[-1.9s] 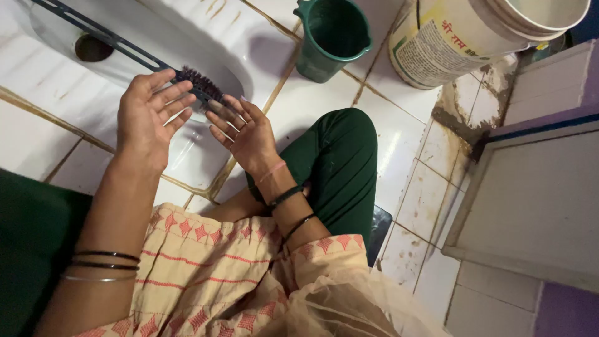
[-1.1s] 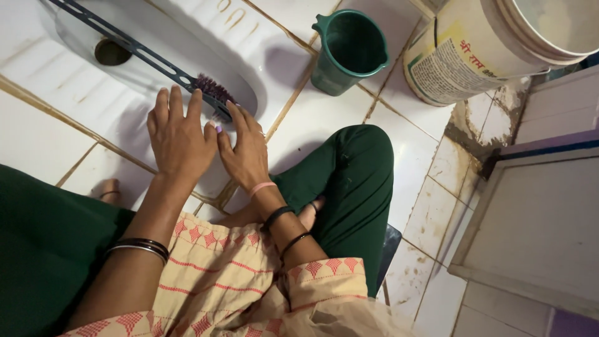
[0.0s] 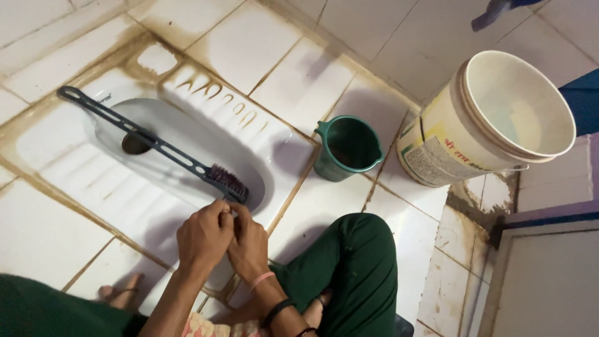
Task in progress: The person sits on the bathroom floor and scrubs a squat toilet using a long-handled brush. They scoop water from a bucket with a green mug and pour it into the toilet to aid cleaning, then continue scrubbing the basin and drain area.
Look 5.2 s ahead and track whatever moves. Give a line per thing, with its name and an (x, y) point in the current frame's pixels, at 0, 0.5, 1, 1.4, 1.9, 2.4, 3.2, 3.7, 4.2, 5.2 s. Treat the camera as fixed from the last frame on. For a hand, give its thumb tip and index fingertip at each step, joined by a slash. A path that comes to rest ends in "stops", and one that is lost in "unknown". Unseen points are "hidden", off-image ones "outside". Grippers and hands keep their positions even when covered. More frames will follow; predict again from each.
green plastic mug: (347, 148) (347, 148) (347, 148) (347, 148) (324, 150) (406, 93) (501, 122) (460, 134) (429, 134) (427, 132)
left hand: (228, 212)/(226, 210) (228, 213)/(228, 204) (221, 217)/(223, 204) (222, 213)/(224, 202) (219, 213)/(222, 206) (220, 211)/(224, 203) (226, 200)/(221, 175) (241, 187)/(241, 154) (370, 155)/(408, 98) (383, 132)/(414, 101)
right hand: (226, 222)/(229, 205) (230, 222)/(231, 204) (237, 220)/(248, 190) (298, 183)/(316, 142) (317, 174)/(318, 169) (397, 139)/(401, 132) (480, 148)/(483, 143) (448, 149)/(455, 143) (439, 150)/(429, 144) (432, 151)/(429, 153)

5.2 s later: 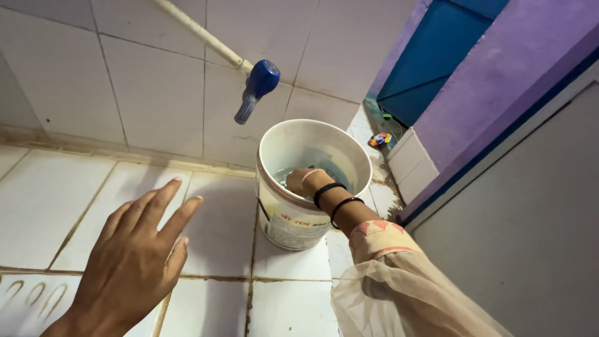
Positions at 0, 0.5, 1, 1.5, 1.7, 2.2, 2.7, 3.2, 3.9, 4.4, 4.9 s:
green plastic mug: (284, 177) (284, 167) (282, 166) (233, 134) (130, 191) outside outside outside outside outside outside
left hand: (180, 242)/(191, 198) (180, 246)/(186, 208) (124, 288)/(130, 254) (69, 324)/(58, 268) outside outside outside outside outside outside outside
right hand: (296, 193)/(297, 193) (283, 184)/(283, 186) (293, 183)/(291, 171) (242, 171)/(241, 163) (164, 229)/(163, 224) outside outside outside outside outside outside

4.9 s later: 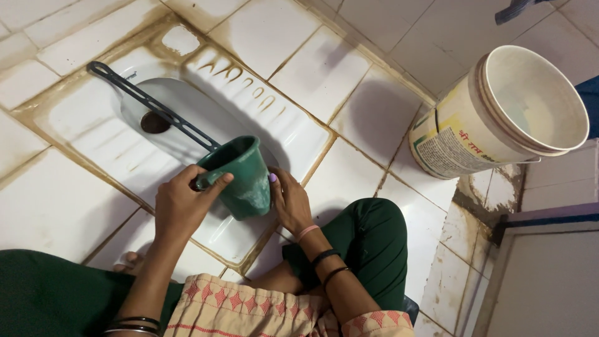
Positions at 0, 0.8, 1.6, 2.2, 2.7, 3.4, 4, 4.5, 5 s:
green plastic mug: (238, 177) (249, 183) (260, 164) (260, 167) (326, 128) (323, 120) stops
long-handled toilet brush: (173, 119) (173, 119) (173, 119) (173, 119) (173, 119) (173, 119) (173, 119) (171, 119) (149, 168)
left hand: (231, 178)/(207, 186) (237, 171)/(219, 173) (232, 165)/(233, 154) (233, 184)/(232, 151) (249, 192)/(247, 175) (249, 196)/(251, 180) (203, 156)/(208, 120) (181, 149)/(185, 138) (196, 177)/(187, 173)
right hand: (273, 175)/(269, 167) (279, 170)/(278, 183) (293, 165)/(290, 161) (276, 175)/(295, 152) (313, 158)/(334, 149) (314, 154)/(336, 133) (259, 161)/(262, 138) (257, 173)/(254, 163) (230, 184)/(229, 185)

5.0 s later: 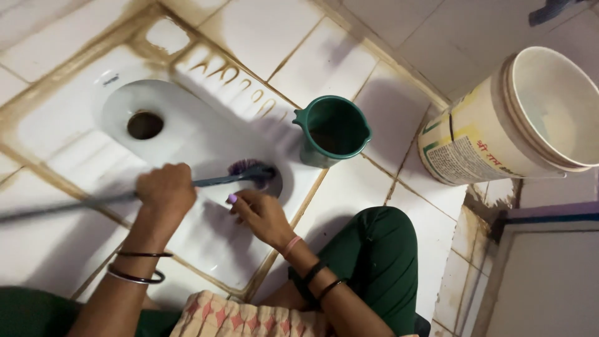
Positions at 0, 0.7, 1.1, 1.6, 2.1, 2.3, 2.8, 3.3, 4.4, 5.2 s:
long-handled toilet brush: (145, 194) (226, 238) (247, 245) (243, 221) (242, 213) (238, 207) (232, 199) (238, 200) (227, 200) (225, 201)
left hand: (193, 189)/(182, 185) (222, 219)/(229, 215) (233, 218)/(240, 220) (241, 223)/(236, 208) (239, 216)/(228, 206) (238, 216)/(227, 206) (241, 213)/(234, 206) (255, 219)/(248, 208) (248, 214)/(242, 210) (246, 212)/(242, 216)
right hand: (232, 201)/(229, 200) (218, 245)/(217, 218) (241, 241)/(238, 218) (237, 233)/(239, 192) (254, 249)/(246, 218) (251, 243)/(243, 220) (239, 231)/(239, 207) (246, 234)/(244, 210) (238, 230)/(240, 216) (235, 231)/(243, 219)

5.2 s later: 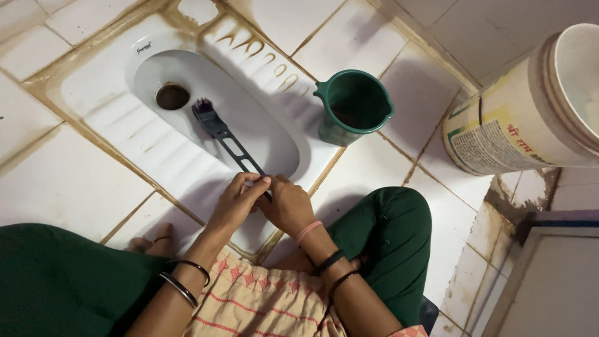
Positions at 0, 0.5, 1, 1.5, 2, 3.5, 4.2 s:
left hand: (267, 180)/(263, 184) (264, 179)/(264, 187) (263, 178)/(259, 183) (264, 179)/(260, 181) (261, 181)/(254, 179) (248, 200)/(238, 186) (248, 200)/(240, 186)
right hand: (255, 198)/(264, 187) (277, 210)/(269, 184) (256, 199)/(261, 186) (280, 204)/(266, 186) (268, 200)/(260, 186) (276, 191)/(259, 174) (263, 193)/(255, 173)

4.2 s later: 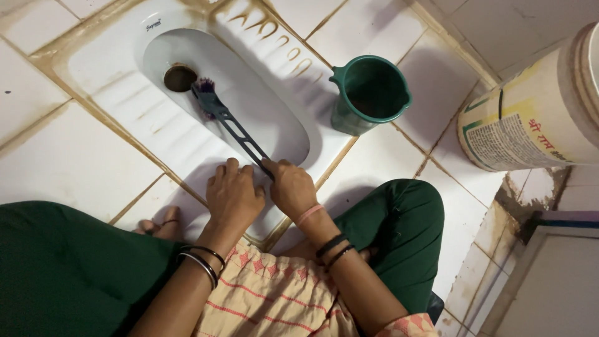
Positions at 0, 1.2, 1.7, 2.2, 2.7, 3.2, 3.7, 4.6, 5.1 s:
long-handled toilet brush: (250, 146) (257, 146) (265, 154) (261, 150) (252, 143) (265, 150) (270, 154) (262, 151) (262, 154)
right hand: (272, 181)/(265, 161) (281, 185)/(273, 163) (287, 192)/(278, 170) (284, 189)/(276, 166) (276, 184)/(268, 161) (290, 191)/(281, 167) (298, 192)/(288, 169) (287, 191)/(279, 168) (286, 196)/(278, 171)

